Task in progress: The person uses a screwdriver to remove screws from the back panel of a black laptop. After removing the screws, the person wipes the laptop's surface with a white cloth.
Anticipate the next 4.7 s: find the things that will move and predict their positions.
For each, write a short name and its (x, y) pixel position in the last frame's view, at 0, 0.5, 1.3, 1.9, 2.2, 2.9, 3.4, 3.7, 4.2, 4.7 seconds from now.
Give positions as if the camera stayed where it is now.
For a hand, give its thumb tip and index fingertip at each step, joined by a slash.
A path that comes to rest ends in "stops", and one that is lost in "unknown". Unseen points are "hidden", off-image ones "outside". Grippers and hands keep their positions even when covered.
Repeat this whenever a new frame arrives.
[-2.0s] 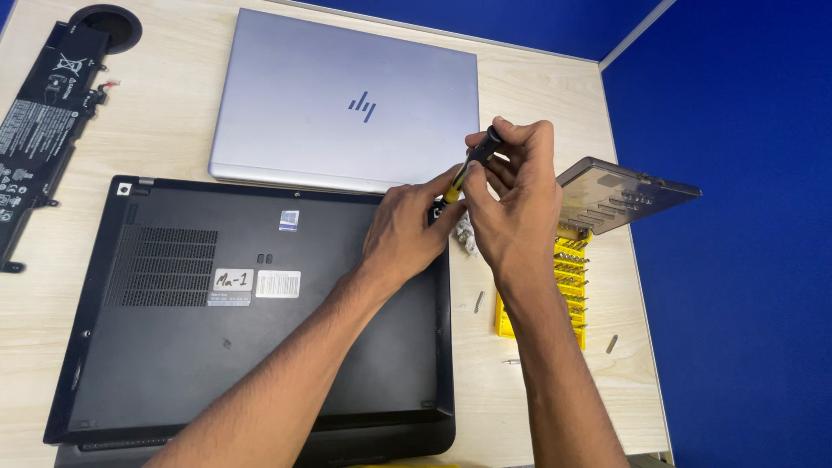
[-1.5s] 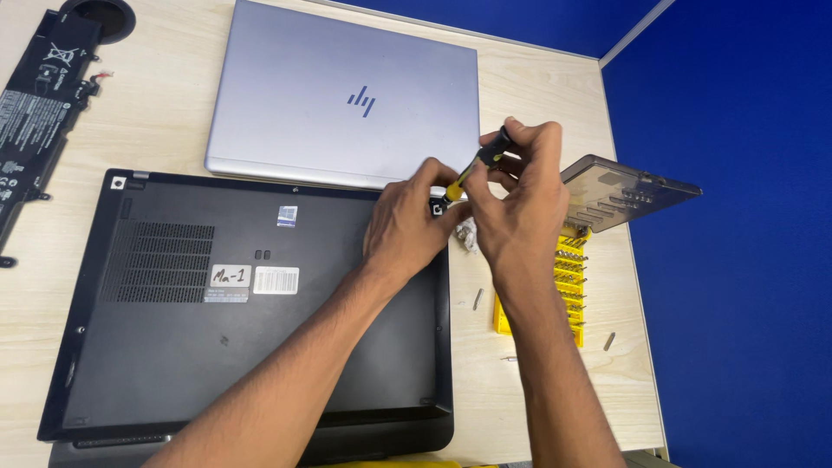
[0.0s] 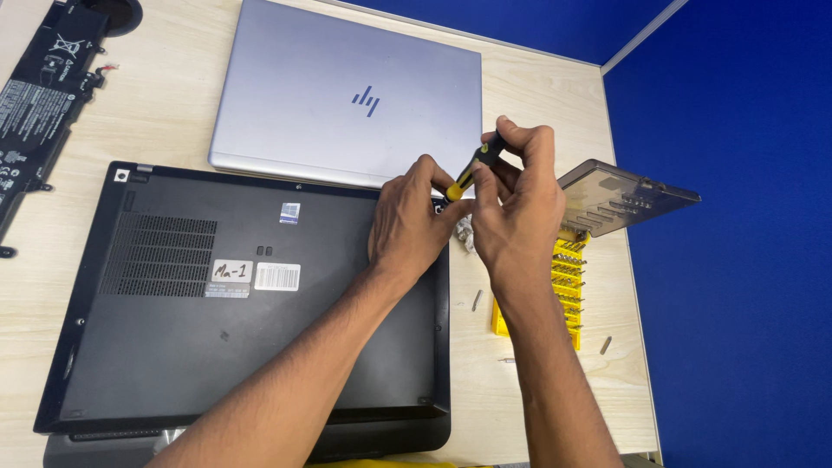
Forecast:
left hand: (465, 208)/(443, 189) (464, 202)/(446, 189) (463, 208)/(448, 186) (461, 206)/(438, 194) (454, 206)/(453, 183) (457, 204)/(460, 175) (458, 207)/(439, 192) (455, 205)/(456, 181) (458, 209)/(443, 186) (457, 210)/(437, 199)
right hand: (480, 168)/(499, 136) (459, 160)/(501, 140) (476, 156)/(507, 132) (467, 151)/(497, 136) (476, 156)/(499, 131) (479, 161)/(514, 133) (486, 166)/(517, 132) (496, 170)/(524, 128) (485, 171)/(522, 131) (472, 164)/(518, 124)

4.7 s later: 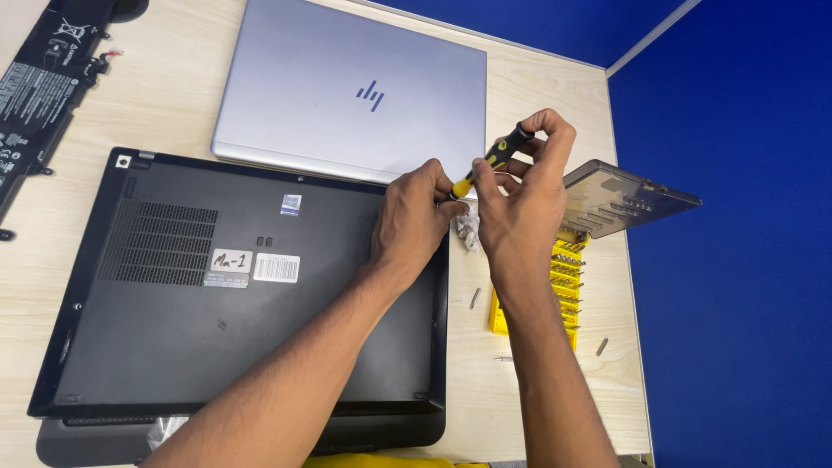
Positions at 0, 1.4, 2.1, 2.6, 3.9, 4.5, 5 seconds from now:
left hand: (462, 208)/(443, 196) (453, 195)/(459, 179) (458, 191)/(461, 174) (457, 191)/(465, 175) (429, 175)/(454, 163) stops
right hand: (480, 161)/(528, 122) (469, 162)/(531, 123) (472, 158)/(505, 117) (481, 159)/(514, 118) (490, 160)/(527, 132) stops

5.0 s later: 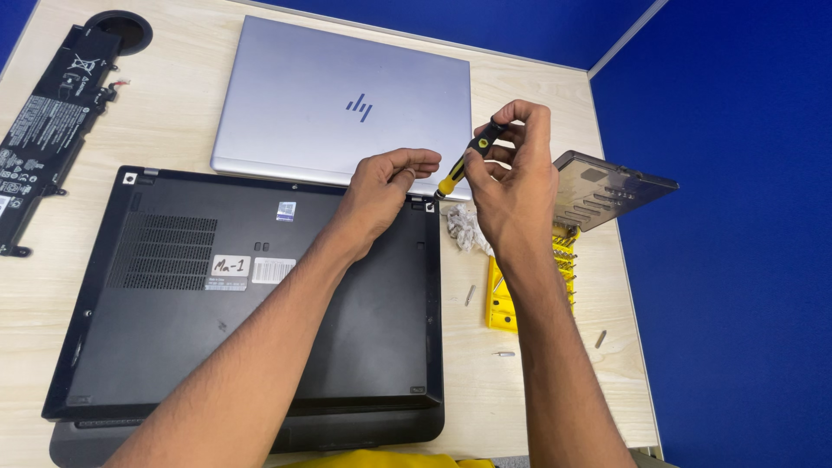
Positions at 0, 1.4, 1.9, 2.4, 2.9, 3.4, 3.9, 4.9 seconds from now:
left hand: (413, 172)/(439, 162) (440, 202)/(440, 182) (436, 188)/(448, 175) (437, 190)/(447, 169) (437, 196)/(441, 182) (417, 167)/(433, 159) (415, 171)/(435, 161) (449, 194)/(449, 178)
right hand: (470, 153)/(500, 120) (461, 155)/(500, 123) (475, 160)/(501, 106) (473, 153)/(495, 113) (467, 161)/(494, 116) (466, 161)/(497, 109) (464, 160)/(494, 103) (461, 141)/(478, 96)

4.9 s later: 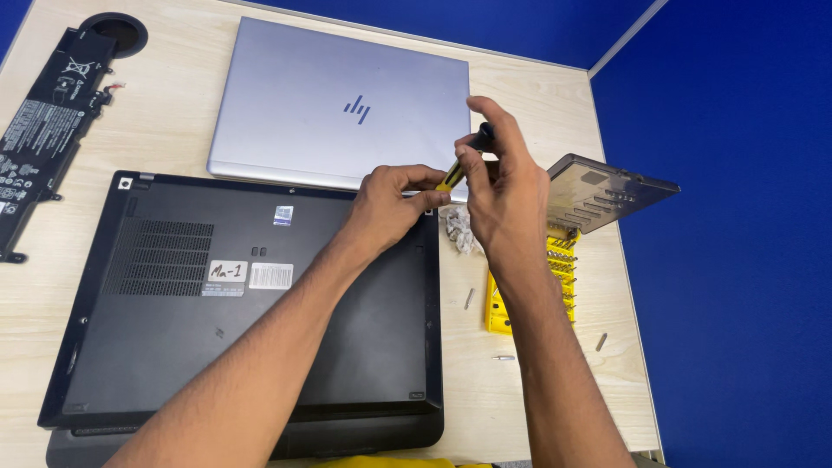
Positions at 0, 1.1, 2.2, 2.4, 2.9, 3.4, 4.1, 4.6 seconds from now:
right hand: (459, 145)/(475, 101) (472, 142)/(470, 92) (454, 147)/(471, 129) (455, 151)/(470, 139) (461, 146)/(464, 119) (460, 147)/(467, 121) (453, 153)/(477, 150) (453, 159)/(479, 142)

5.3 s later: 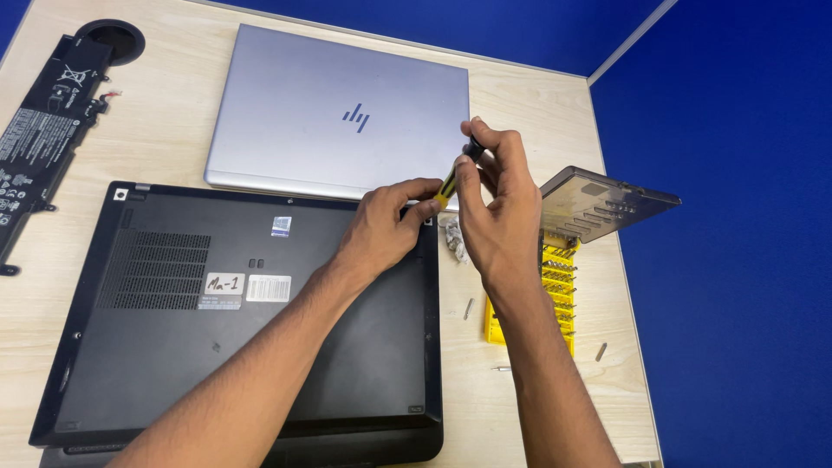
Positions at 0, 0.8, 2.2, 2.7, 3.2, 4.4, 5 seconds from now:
left hand: (440, 201)/(443, 185) (454, 215)/(451, 193) (441, 201)/(443, 183) (437, 200)/(442, 182) (433, 201)/(440, 186) (446, 213)/(443, 174) (441, 209)/(444, 171)
right hand: (462, 161)/(467, 140) (453, 156)/(475, 158) (457, 158)/(470, 135) (451, 154)/(465, 131) (447, 156)/(469, 135) (451, 159)/(469, 150) (458, 161)/(468, 139)

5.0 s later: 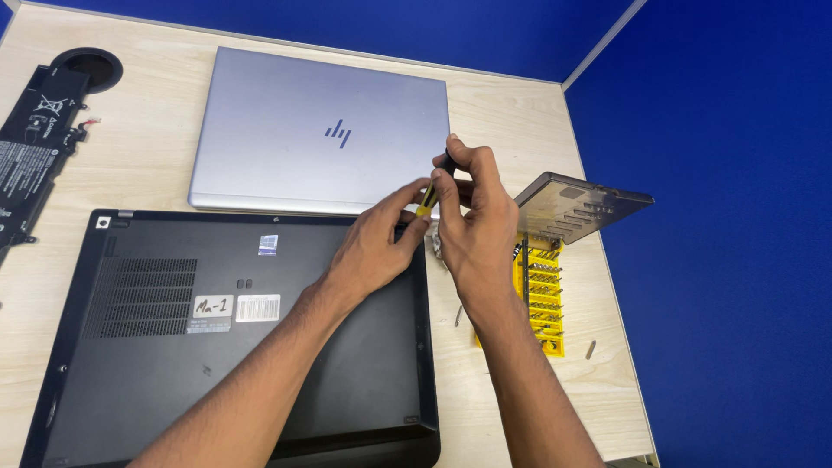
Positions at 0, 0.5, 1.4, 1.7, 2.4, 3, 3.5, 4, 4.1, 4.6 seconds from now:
black and yellow screwdriver: (435, 186) (433, 185) (432, 185) (434, 188) (432, 182) (426, 181) (421, 180) stops
left hand: (427, 220)/(427, 182) (418, 212)/(423, 200) (416, 217)/(421, 203) (429, 226)/(424, 193) (420, 219)/(419, 203) (414, 218)/(413, 204) (419, 219)/(415, 194) (413, 209)/(417, 196) (416, 209)/(421, 188) (410, 210)/(412, 205)
right hand: (439, 172)/(447, 151) (430, 173)/(441, 146) (423, 179)/(438, 142) (427, 175)/(440, 149) (422, 165)/(439, 159) (414, 171)/(429, 137) (418, 161)/(422, 131) (423, 163)/(430, 126) stops

